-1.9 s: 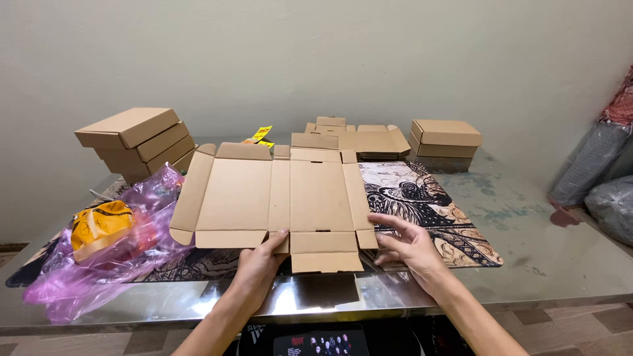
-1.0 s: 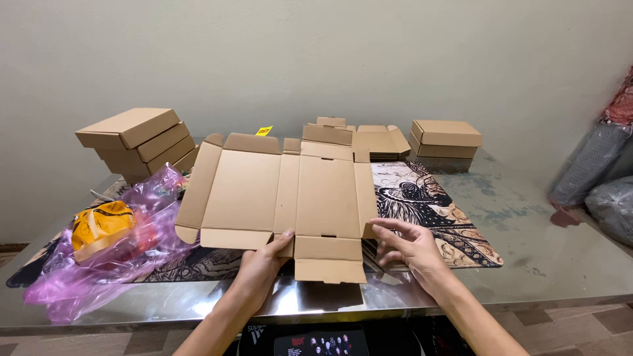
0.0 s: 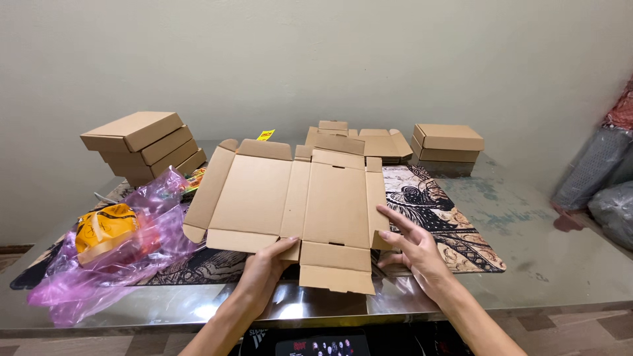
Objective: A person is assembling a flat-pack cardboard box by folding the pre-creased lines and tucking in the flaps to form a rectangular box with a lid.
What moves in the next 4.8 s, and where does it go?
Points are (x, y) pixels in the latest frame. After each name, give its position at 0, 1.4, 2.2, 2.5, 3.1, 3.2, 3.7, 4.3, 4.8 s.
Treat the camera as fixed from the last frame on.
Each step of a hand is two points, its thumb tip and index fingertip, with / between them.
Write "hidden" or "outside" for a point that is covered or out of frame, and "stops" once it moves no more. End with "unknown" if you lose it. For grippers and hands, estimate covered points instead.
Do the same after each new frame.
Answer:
brown die-cut cardboard box blank: (298, 203) (305, 201) (307, 203) (307, 204) (320, 220) (322, 224) (313, 218) (312, 217) (330, 228)
left hand: (296, 241)/(304, 239) (298, 231)/(302, 237) (298, 234)/(300, 236) (298, 235)/(299, 235) (281, 230)/(290, 233) (279, 229)/(289, 228) (274, 228)/(277, 225) stops
right hand: (381, 235)/(377, 208) (387, 230)/(394, 197) (394, 224)/(391, 201) (395, 226)/(388, 204) (400, 219)/(397, 211) (400, 223)/(399, 213) (396, 227)/(409, 202) (395, 230)/(403, 215) (452, 210)/(423, 208)

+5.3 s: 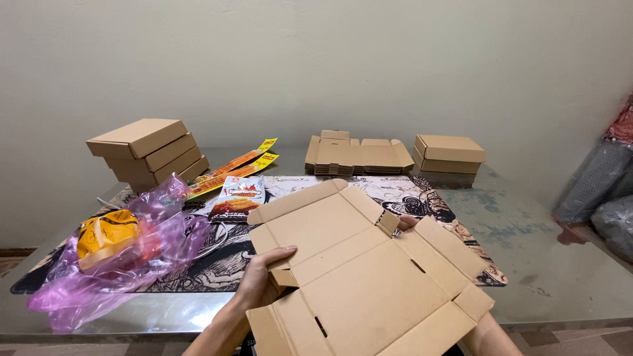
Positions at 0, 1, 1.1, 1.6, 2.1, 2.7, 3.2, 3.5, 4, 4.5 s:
brown die-cut cardboard box blank: (348, 263) (327, 235) (326, 235) (326, 240) (341, 217) (347, 204) (342, 201) (336, 199) (321, 203) (313, 202)
left hand: (290, 252)/(294, 247) (275, 234)/(279, 237) (271, 231)/(280, 239) (280, 237)/(283, 239) (281, 232)/(308, 226) (313, 253)/(320, 232) (304, 247)/(305, 227) (300, 247)/(292, 223) (275, 240)/(274, 225) (253, 232)/(247, 229)
right hand: (444, 218)/(412, 218) (431, 216)/(399, 216) (433, 216)/(401, 214) (427, 217)/(411, 224) (409, 235)/(417, 218) (415, 230)/(418, 213) (404, 230)/(405, 216) (402, 231)/(407, 220) (381, 250)/(393, 217) (382, 250)/(388, 223)

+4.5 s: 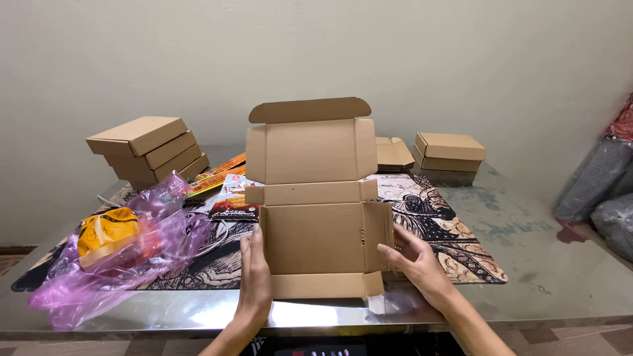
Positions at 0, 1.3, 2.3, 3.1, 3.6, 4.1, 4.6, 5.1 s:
brown die-cut cardboard box blank: (314, 200) (335, 208) (336, 230) (337, 290) (349, 298) (351, 308) (350, 297) (349, 292)
left hand: (254, 230)/(247, 227) (296, 247)/(280, 220) (260, 218)/(278, 226) (288, 242)/(293, 251) (296, 246)/(297, 255) (293, 244)/(303, 252) (275, 230)/(295, 253) (274, 229)/(296, 235)
right hand: (382, 249)/(388, 221) (417, 222)/(411, 219) (433, 249)/(416, 238) (410, 229)/(393, 231) (403, 239)/(397, 241) (388, 238)/(377, 234) (402, 233)/(388, 226) (395, 241)/(391, 227)

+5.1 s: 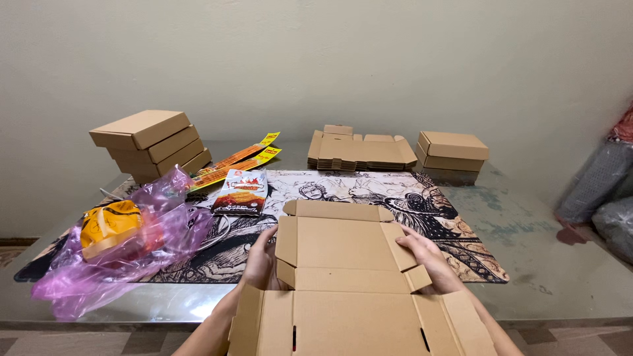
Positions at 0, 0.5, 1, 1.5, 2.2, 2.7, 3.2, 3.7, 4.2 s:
brown die-cut cardboard box blank: (351, 288) (358, 277) (351, 248) (348, 247) (348, 257) stops
left hand: (277, 225)/(299, 231) (304, 204)/(318, 205) (310, 195)/(311, 208) (311, 192)/(309, 197) (303, 199)/(304, 201) (306, 201)/(307, 202) (303, 201)/(301, 189) (303, 201)/(307, 180) (301, 202)/(299, 178)
right hand: (398, 238)/(394, 224) (404, 226)/(403, 213) (387, 198)/(391, 179) (383, 199)/(387, 180) (389, 202)/(394, 185) (388, 207)/(381, 188) (388, 204)/(387, 182) stops

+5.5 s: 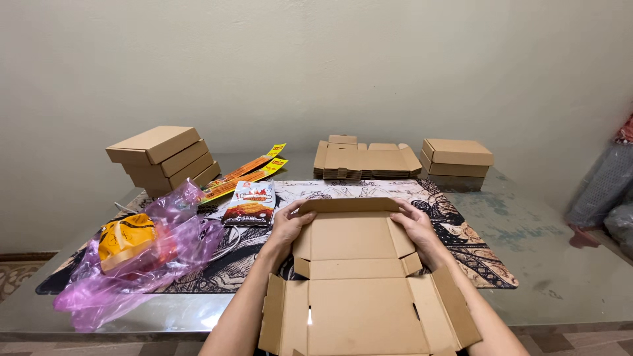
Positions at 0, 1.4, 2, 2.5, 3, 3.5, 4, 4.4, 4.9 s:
brown die-cut cardboard box blank: (357, 275) (356, 278) (355, 279) (353, 283) (341, 237) (336, 231) (339, 235) (341, 238) (336, 231)
left hand: (314, 215)/(312, 202) (313, 214)/(313, 202) (314, 214)/(313, 202) (323, 217)/(318, 205) (283, 205)/(279, 199) (285, 199)/(287, 190) (305, 207)/(312, 201) (336, 220)/(330, 201) (300, 210)/(293, 218)
right hand: (391, 218)/(390, 198) (391, 214)/(389, 201) (388, 209)/(391, 200) (390, 207)/(390, 202) (471, 194)/(462, 192) (342, 241)/(335, 231) (340, 241)/(336, 231) (338, 243)/(351, 218) (329, 238)/(349, 217)

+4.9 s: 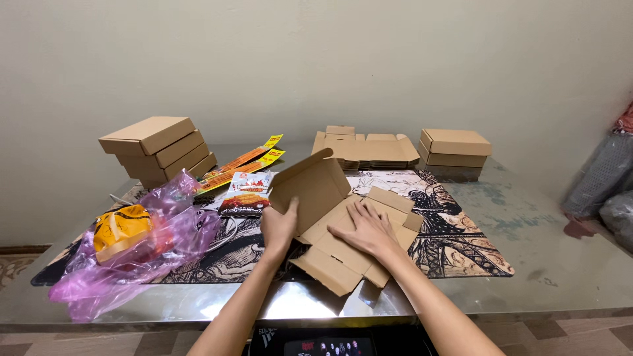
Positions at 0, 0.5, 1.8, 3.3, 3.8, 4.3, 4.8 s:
brown die-cut cardboard box blank: (334, 221) (335, 220) (335, 221) (308, 192) (313, 188) (315, 184) (332, 191)
left hand: (298, 200)/(292, 208) (300, 195)/(296, 202) (315, 214)/(296, 213) (293, 196)/(274, 204) (300, 201)/(280, 205) (306, 202)/(295, 198) (325, 220)/(312, 187)
right hand: (328, 227)/(348, 206) (340, 218)/(350, 203) (347, 217)/(351, 211) (377, 202)/(391, 189) (373, 192)/(373, 186) (364, 190)/(366, 177) (387, 177)/(367, 177)

